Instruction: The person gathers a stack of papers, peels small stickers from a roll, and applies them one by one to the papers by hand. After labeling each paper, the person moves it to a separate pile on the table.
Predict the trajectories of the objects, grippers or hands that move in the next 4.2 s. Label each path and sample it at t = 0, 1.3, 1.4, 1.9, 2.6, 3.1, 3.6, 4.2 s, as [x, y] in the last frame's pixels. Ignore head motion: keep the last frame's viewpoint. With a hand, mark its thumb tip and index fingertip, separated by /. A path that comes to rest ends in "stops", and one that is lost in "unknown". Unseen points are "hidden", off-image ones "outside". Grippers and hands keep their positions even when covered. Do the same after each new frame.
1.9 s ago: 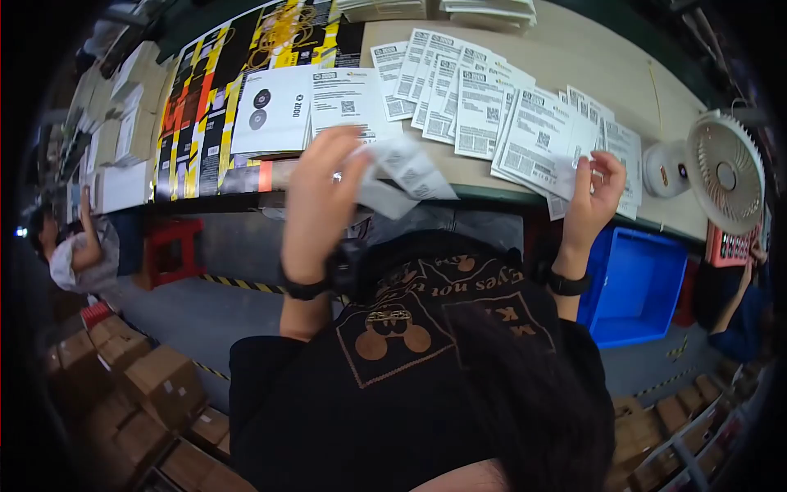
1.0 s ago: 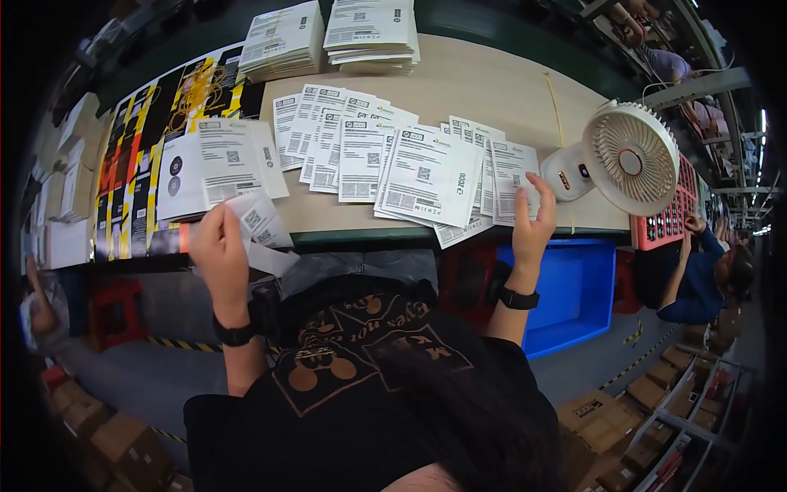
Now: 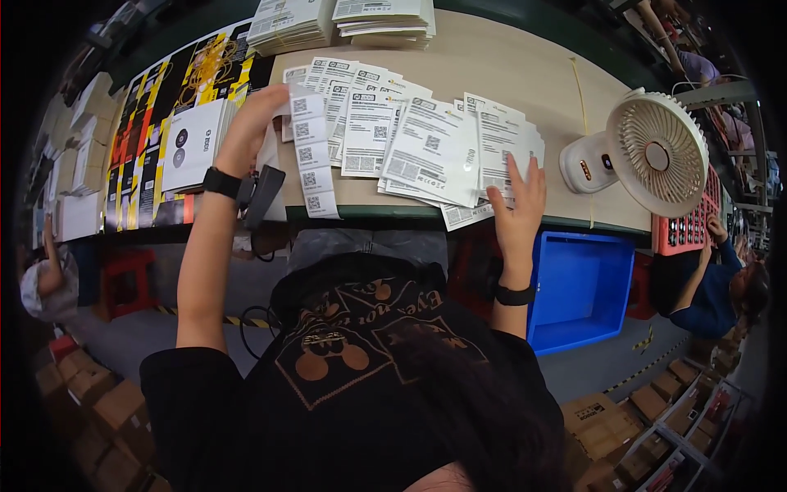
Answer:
strip of QR code stickers: [312, 154] [404, 190] [389, 191] [380, 181] [389, 177] [376, 181] [387, 177] [401, 172]
stack of white papers with QR labels: [418, 141] [453, 101] [451, 125] [446, 123] [448, 122] [435, 98] [441, 90] [435, 91]
white printed paper: hidden hidden [450, 181] [437, 170] [442, 172] [414, 185] [408, 167] [448, 121]
left hand: [292, 96]/[306, 94] [403, 148]/[415, 144] [389, 153]/[403, 147] [380, 154]/[397, 148] [390, 153]/[410, 147] [397, 141]/[412, 130] [404, 122]/[414, 114] [400, 127]/[412, 124]
right hand: [493, 187]/[512, 158] [528, 156]/[588, 112] [499, 171]/[560, 110] [496, 151]/[524, 114] [461, 151]/[540, 123] [415, 200]/[502, 111] [423, 169]/[458, 152] [464, 160]/[494, 125]

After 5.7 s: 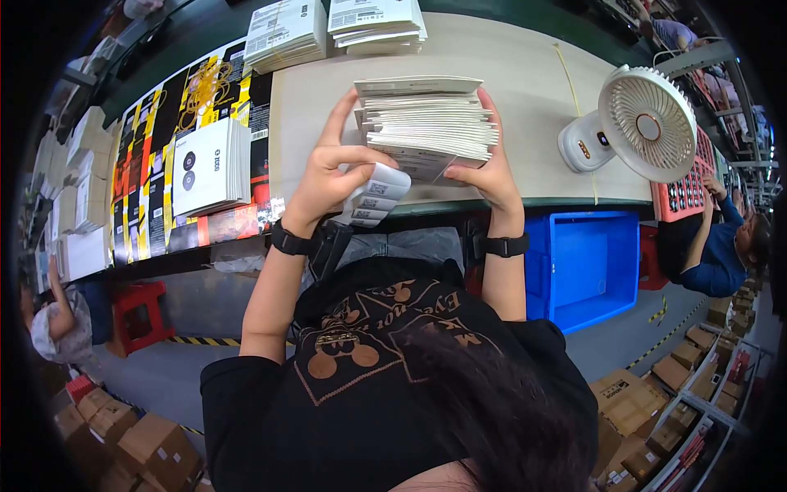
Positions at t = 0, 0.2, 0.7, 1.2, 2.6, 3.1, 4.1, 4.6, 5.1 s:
strip of QR code stickers: [376, 194] [394, 198] [363, 187] [338, 201] [203, 371] [145, 246] [150, 258] [150, 282] [176, 265]
stack of white papers with QR labels: [424, 125] [420, 129] [388, 127] [373, 121] [456, 53] [434, 47] stops
stack of white printed product papers: [210, 167] [210, 167] [210, 167] [210, 167] [210, 167] [210, 167] [190, 170] [233, 136] [258, 191]
left hand: [374, 172]/[394, 162] [386, 183]/[404, 175] [340, 175]/[349, 171] [328, 170]/[342, 158] [208, 385]/[192, 364] [123, 232]/[124, 217] [135, 241]/[136, 230] [138, 259]/[142, 246] [163, 249]/[168, 236]
right hand: [434, 174]/[478, 91] [410, 159]/[456, 98] [383, 158]/[421, 98] [373, 155]/[413, 96] [461, 41]/[488, 45] [268, 78]/[264, 71] [129, 233]/[136, 217] [152, 234]/[130, 218] [201, 224]/[216, 186]

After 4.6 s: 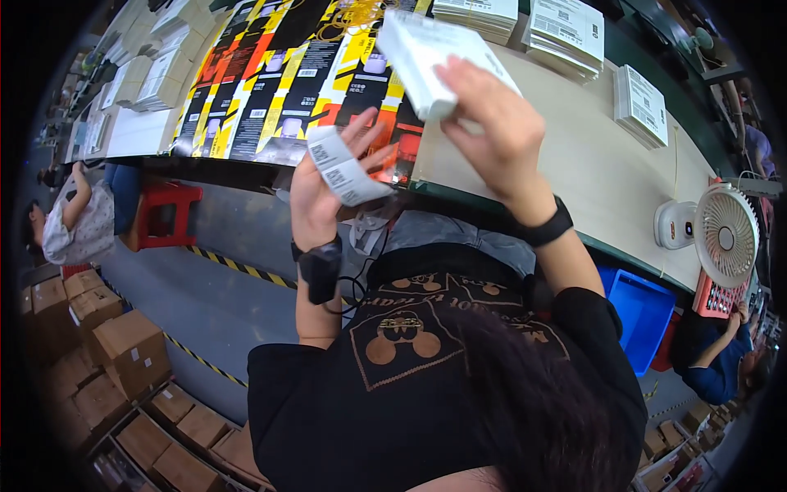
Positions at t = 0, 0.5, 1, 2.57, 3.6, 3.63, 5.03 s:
strip of QR code stickers: [342, 169] [378, 165] [404, 148] [608, 202] [623, 211] [623, 212] [622, 220]
stack of white printed product papers: [443, 64] [428, 129] [411, 125] [500, 144] stops
left hand: [339, 128]/[357, 114] [370, 135]/[382, 124] [399, 116]/[410, 109] [613, 200]/[610, 188] [622, 209]/[624, 198] [622, 211]/[624, 200] [626, 225]/[620, 219]
right hand: [443, 110]/[442, 67] [474, 139]/[492, 110] [478, 145]/[488, 121] [621, 201]/[621, 194] [634, 205]/[651, 189] [636, 206]/[652, 189] [640, 191]/[649, 184]

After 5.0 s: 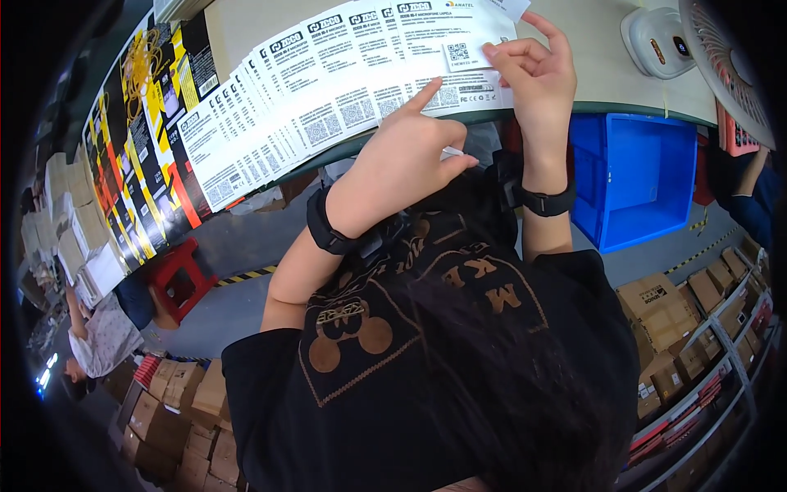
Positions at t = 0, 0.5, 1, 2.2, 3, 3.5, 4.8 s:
strip of QR code stickers: [455, 153] [450, 159] [410, 199] [408, 188] [377, 233] [342, 235] [360, 198]
white printed paper: [461, 53] [461, 53] [469, 64] [565, 46] stops
white printed paper: hidden hidden [373, 110] [373, 110] [404, 86] [481, 51] [481, 51]
left hand: [474, 158]/[447, 156] [466, 164]/[442, 165] [430, 202]/[401, 202] [426, 190]/[399, 189] [391, 233]/[364, 236] [341, 246]/[328, 234] [359, 201]/[345, 197]
right hand: [490, 51]/[516, 17] [471, 60]/[507, 20] [423, 132]/[419, 89] [439, 76]/[446, 76] [365, 164]/[351, 127] [374, 233]/[358, 201] [393, 176]/[435, 96]

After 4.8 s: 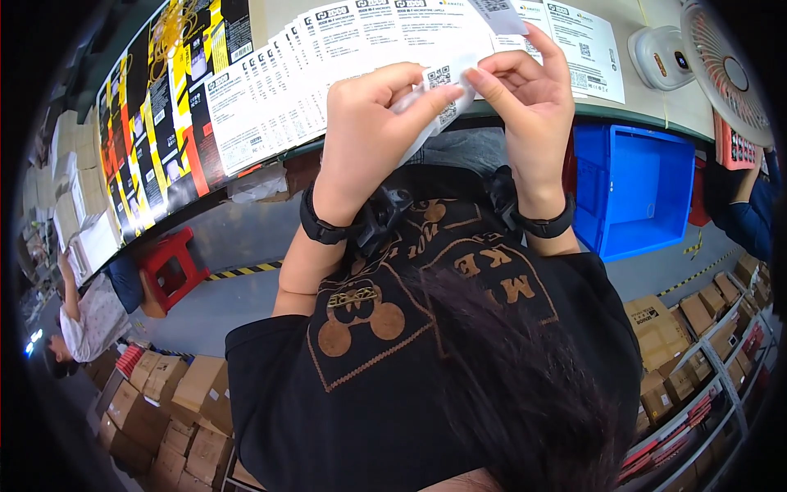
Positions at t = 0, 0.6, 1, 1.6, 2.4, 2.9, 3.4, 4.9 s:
strip of QR code stickers: [440, 96] [453, 100] [441, 95] [415, 113] [390, 131] [376, 124] [374, 122] [323, 130]
left hand: [441, 96]/[424, 95] [462, 93]/[450, 93] [447, 87]/[437, 90] [428, 105]/[416, 108] [399, 120]/[385, 123] [385, 115]/[375, 118] [383, 116]/[372, 117] [287, 112]/[282, 91]
right hand: [476, 77]/[515, 25] [482, 33]/outside [464, 29]/outside [463, 13]/outside [400, 29]/[406, 28] [388, 26]/[400, 24] [389, 31]/[396, 34] [351, 132]/[349, 115]

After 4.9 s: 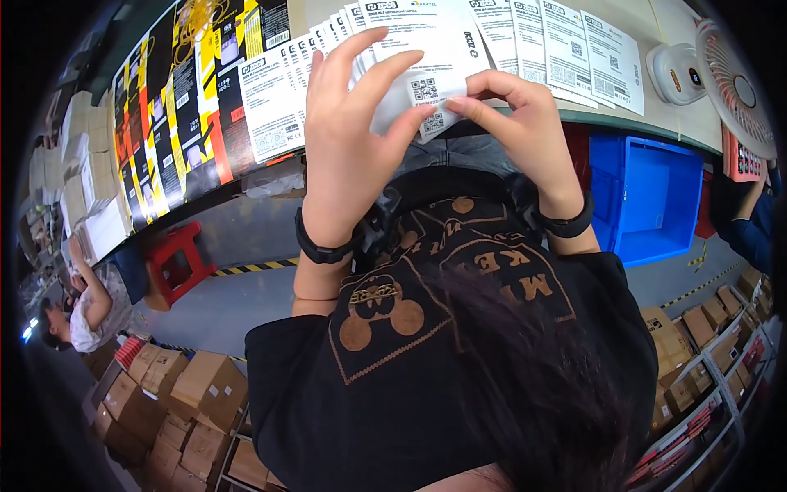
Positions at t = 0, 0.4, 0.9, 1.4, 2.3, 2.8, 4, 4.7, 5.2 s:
strip of QR code stickers: [430, 105] [445, 106] [434, 141] [310, 263] [263, 266] [339, 170] [407, 95] [371, 132] [367, 137]
white printed paper: [430, 43] [430, 43] [430, 43] [430, 43] [430, 43] [430, 43] [430, 43] [403, 28] [417, 24]
left hand: [402, 80]/[407, 58] [448, 103]/[441, 73] [453, 157]/[439, 137] [377, 300]/[364, 292] [269, 266]/[264, 265] [349, 162]/[340, 168] [423, 90]/[415, 90] [383, 126]/[372, 129] [380, 131]/[369, 135]
right hand: [451, 112]/[447, 97] [468, 91]/[468, 81] [564, 112]/[571, 89] [461, 277]/[535, 238] [295, 186]/[307, 122] [349, 82]/[364, 37] [409, 28]/outside [384, 78]/[370, 29] [405, 32]/[406, 26]

